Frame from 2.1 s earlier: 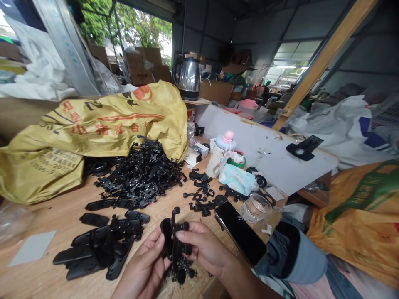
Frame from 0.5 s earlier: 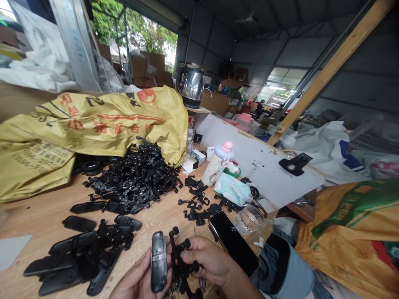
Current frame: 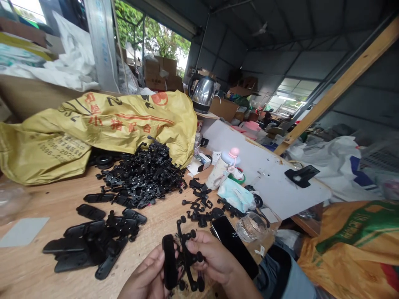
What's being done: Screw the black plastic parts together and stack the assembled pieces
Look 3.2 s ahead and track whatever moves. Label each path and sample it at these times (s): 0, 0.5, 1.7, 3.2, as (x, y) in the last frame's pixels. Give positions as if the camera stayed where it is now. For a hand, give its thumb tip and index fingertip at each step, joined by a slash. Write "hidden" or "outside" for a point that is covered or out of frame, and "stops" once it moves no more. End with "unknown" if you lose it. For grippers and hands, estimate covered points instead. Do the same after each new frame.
black oblong plastic cover plate: (169, 262) (164, 261) (167, 257) (137, 288)
black plastic bracket with knobbed arms: (187, 254) (176, 259) (174, 261) (142, 284)
small purple-handled screwdriver: hidden hidden (200, 277) (165, 248)
left hand: (170, 254)/(172, 241) (166, 254)/(168, 241) (172, 256)/(177, 239) (149, 265)/(150, 263)
right hand: (187, 246)/(183, 251) (176, 250)/(177, 257) (168, 261)/(183, 251) (157, 249)/(157, 252)

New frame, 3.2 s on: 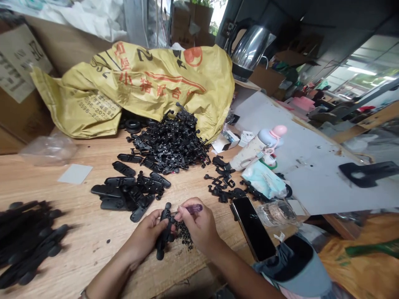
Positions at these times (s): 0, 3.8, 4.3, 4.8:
small purple-handled screwdriver: (191, 208) (233, 220) stops
right hand: (181, 207)/(181, 210) (195, 145)/(194, 139) (217, 129)/(218, 127) (208, 179)/(203, 175)

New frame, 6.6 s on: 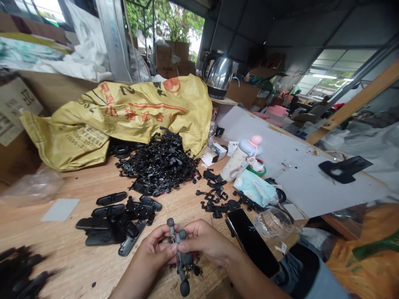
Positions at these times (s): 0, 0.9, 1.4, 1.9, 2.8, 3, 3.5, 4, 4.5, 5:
black plastic bracket with knobbed arms: (180, 256) (189, 236) (192, 240) (194, 247) (188, 258) (186, 258) (183, 261) (185, 265) (184, 262) (182, 258)
black oblong plastic cover plate: (143, 255) (143, 255) (143, 255) (154, 253) (162, 255) (166, 260) (169, 258) (169, 262) (170, 261) (170, 254)
left hand: (179, 242)/(177, 227) (183, 247)/(189, 242) (182, 250)/(187, 257) (162, 260)/(164, 247) (162, 244)/(170, 235) (167, 248)/(170, 232) (172, 251)/(176, 232) (175, 250)/(182, 232) (177, 251)/(185, 237) (176, 243)/(182, 232)
right hand: (177, 248)/(177, 248) (185, 227)/(190, 232) (188, 230)/(193, 234) (190, 238)/(193, 240) (186, 249)/(182, 250) (183, 248)/(180, 250) (180, 251)/(179, 253) (181, 257)/(183, 259) (179, 256)/(183, 256) (176, 256)/(182, 257)

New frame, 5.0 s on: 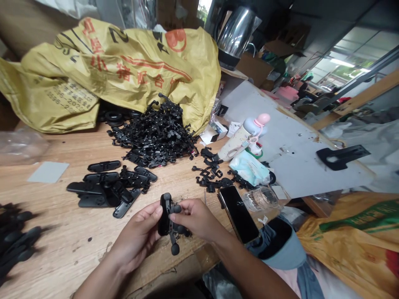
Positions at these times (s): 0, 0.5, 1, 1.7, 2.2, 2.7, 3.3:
black plastic bracket with knobbed arms: (174, 223) (173, 218) (172, 219) (175, 214) (170, 213) (172, 214) (154, 223)
black oblong plastic cover plate: (164, 215) (164, 212) (163, 213) (166, 214) (164, 211) (166, 212) (150, 223)
left hand: (169, 209)/(175, 200) (171, 232)/(176, 199) (171, 236)/(180, 203) (170, 209)/(178, 202) (168, 207)/(175, 199) (170, 209)/(177, 200) (162, 210)/(161, 206)
right hand: (168, 220)/(174, 221) (169, 213)/(175, 216) (164, 220)/(176, 214) (167, 212)/(175, 211) (163, 213)/(178, 208) (164, 211)/(175, 210) (198, 216)/(192, 216)

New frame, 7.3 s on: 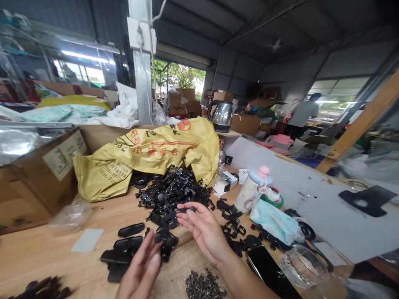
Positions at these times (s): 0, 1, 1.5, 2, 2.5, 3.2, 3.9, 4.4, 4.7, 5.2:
black plastic bracket with knobbed arms: (171, 219) (194, 260) (193, 279) (197, 281) (194, 261) (213, 282) (216, 274) (219, 273) (216, 271) (217, 258)
black oblong plastic cover plate: hidden hidden hidden hidden hidden hidden hidden (154, 235) (159, 231) (182, 255)
black oblong plastic cover plate: hidden (171, 235) (171, 235) (171, 235) (171, 235) (171, 235) (171, 235) (172, 234) (187, 235) (187, 235)
left hand: (155, 251)/(151, 235) (180, 261)/(179, 247) (185, 265)/(184, 267) (184, 264)/(189, 261) (195, 269)/(191, 263) (167, 282)/(163, 273) (153, 249)/(157, 257) (163, 238)/(162, 234) (164, 229)/(163, 227) (189, 263)/(186, 244)
right hand: (188, 212)/(186, 207) (195, 252)/(192, 262) (190, 271)/(190, 281) (202, 264)/(199, 270) (205, 264)/(191, 267) (210, 272)/(218, 280) (211, 265)/(217, 270) (214, 263)/(221, 268) (211, 260)/(217, 265) (215, 248)/(213, 251)

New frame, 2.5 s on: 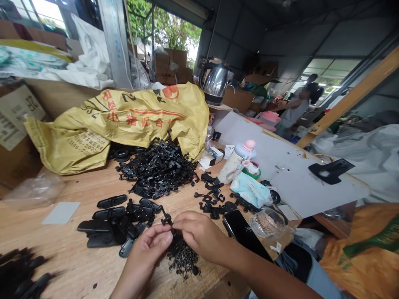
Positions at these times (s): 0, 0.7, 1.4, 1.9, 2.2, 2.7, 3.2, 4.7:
black plastic bracket with knobbed arms: (171, 228) (189, 242) (192, 236) (195, 234) (192, 234) (194, 223) (186, 248) (185, 253)
black oblong plastic cover plate: hidden hidden hidden (131, 207) (136, 204) (161, 223) (162, 228) (171, 249)
black oblong plastic cover plate: (150, 205) (150, 205) (150, 205) (151, 205) (166, 205) stops
left hand: (172, 234)/(170, 229) (146, 246)/(142, 238) (131, 220)/(136, 226) (141, 209)/(140, 206) (142, 201)/(141, 199) (167, 229)/(165, 213) (163, 234)/(164, 220) (170, 247)/(178, 229)
right hand: (182, 229)/(168, 233) (187, 235)/(193, 240) (188, 229)/(194, 232) (190, 228)/(197, 231) (188, 225)/(194, 228) (192, 215)/(190, 218) (182, 236)/(179, 241) (179, 242)/(182, 247)

